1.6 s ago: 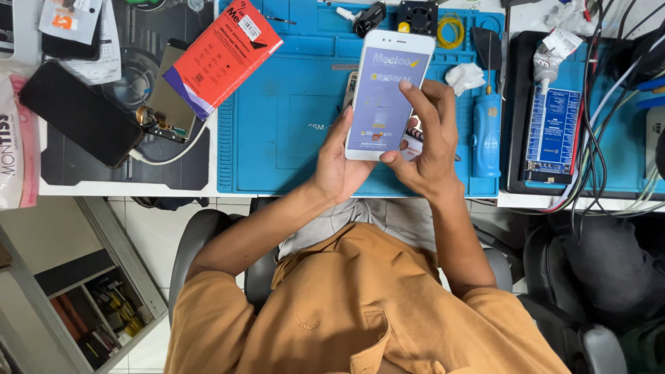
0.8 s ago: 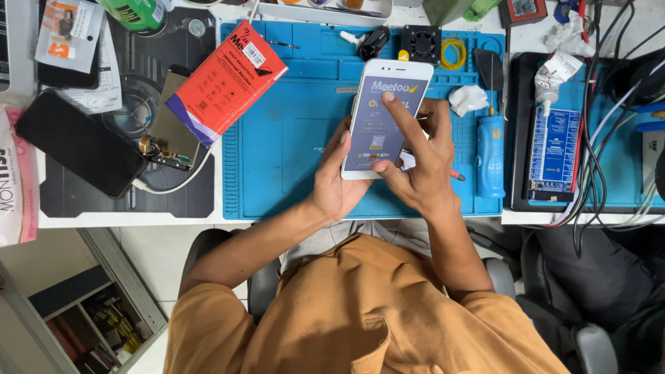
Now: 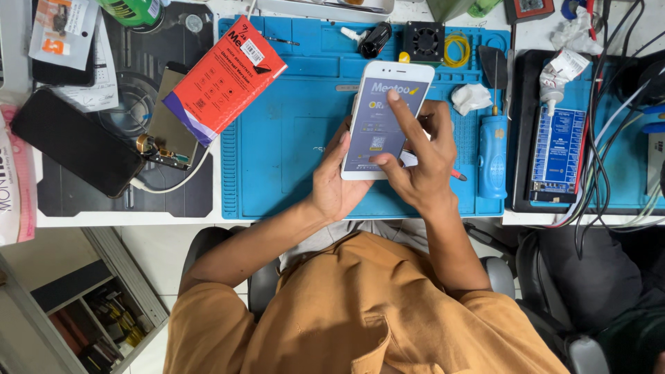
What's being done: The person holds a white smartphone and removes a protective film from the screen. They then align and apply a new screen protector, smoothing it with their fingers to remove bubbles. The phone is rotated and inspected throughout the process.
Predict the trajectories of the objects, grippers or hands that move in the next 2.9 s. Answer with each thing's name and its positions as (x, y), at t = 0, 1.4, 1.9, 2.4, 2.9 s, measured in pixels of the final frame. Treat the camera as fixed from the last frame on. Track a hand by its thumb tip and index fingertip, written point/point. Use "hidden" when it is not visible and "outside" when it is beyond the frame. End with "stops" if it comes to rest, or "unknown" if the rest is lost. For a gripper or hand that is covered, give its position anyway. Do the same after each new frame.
white smartphone: (386, 119) (373, 118) (373, 115) stops
clear printed protective film: (386, 122) (373, 120) (373, 117) stops
left hand: (344, 134)/(372, 116) (332, 127)/(378, 115) (333, 126)/(378, 113) stops
right hand: (363, 157)/(395, 94) (416, 149)/(415, 87) (413, 147)/(416, 84) stops

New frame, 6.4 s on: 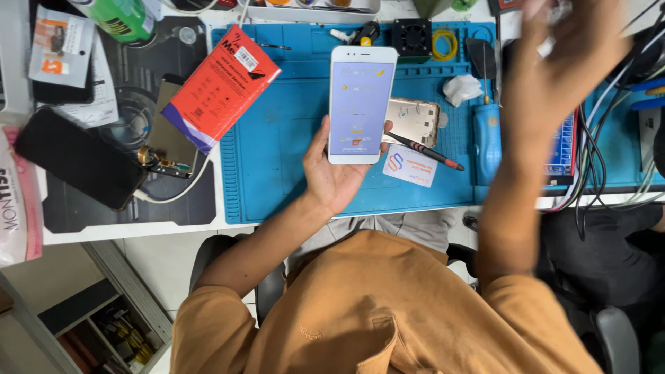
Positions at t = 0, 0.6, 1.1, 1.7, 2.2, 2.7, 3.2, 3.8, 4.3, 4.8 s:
right hand: (522, 20)/outside (393, 111)/(396, 77) (391, 114)/(396, 76) (396, 116)/(398, 75) (405, 119)/(400, 74) stops

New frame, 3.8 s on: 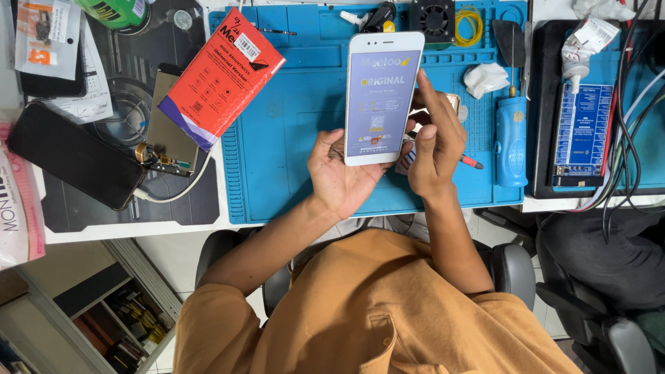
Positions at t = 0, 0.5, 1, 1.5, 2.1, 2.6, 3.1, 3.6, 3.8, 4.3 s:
right hand: (426, 127)/(422, 72) (426, 127)/(422, 72) (425, 128)/(420, 73) (419, 127)/(424, 75) (357, 129)/(463, 66) (363, 106)/(468, 60) (358, 113)/(467, 65) (356, 122)/(464, 64) (362, 105)/(481, 61) (473, 83)/(472, 67)

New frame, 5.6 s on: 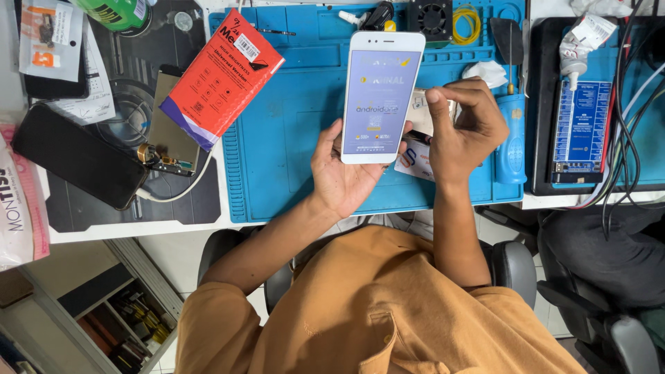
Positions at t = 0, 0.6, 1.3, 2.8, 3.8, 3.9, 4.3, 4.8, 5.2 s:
right hand: (429, 89)/(438, 89) (427, 88)/(420, 72) (423, 90)/(419, 73) (419, 95)/(418, 74) (430, 99)/(422, 84) stops

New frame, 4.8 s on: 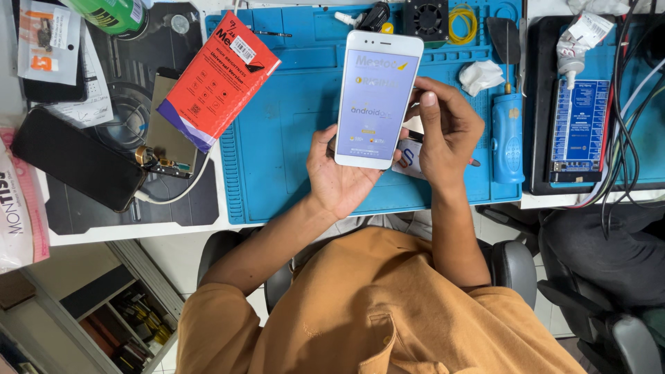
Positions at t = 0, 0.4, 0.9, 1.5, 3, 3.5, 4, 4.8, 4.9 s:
white smartphone: (376, 100) (375, 99) (377, 101) (383, 90) (390, 96) (390, 98) stops
clear printed protective film: (376, 102) (375, 101) (377, 103) (383, 92) (390, 98) (388, 103) (384, 110) stops
left hand: (330, 121)/(382, 110) (331, 122)/(381, 107) (333, 124)/(382, 106) (340, 120)/(387, 99) (338, 130)/(391, 108) (342, 138)/(394, 107) (341, 135)/(390, 105) stops

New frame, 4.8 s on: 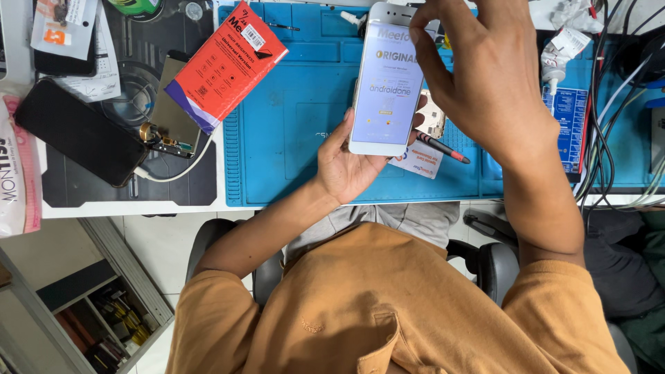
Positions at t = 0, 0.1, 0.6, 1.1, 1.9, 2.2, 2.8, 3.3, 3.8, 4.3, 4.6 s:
clear printed protective film: (391, 80) (390, 80) (378, 108) (390, 174) (426, 175) (404, 139) (398, 111) (397, 96) (399, 87) (396, 86) (397, 93)
left hand: (347, 109)/(397, 88) (349, 110)/(396, 89) (343, 100)/(383, 95) (347, 103)/(400, 87) (346, 107)/(395, 86) (346, 108)/(397, 90) (353, 115)/(396, 100) (351, 117)/(404, 98) stops
right hand: (431, 40)/(431, 31) (431, 50)/(430, 40) (391, 151)/(396, 137) (407, 222)/(409, 208) (480, 162)/(485, 164) (456, 141)/(464, 134) (464, 73)/(467, 68) (458, 48)/(464, 41) (443, 23)/(452, 12) (446, 33)/(451, 31) (457, 50)/(462, 49)

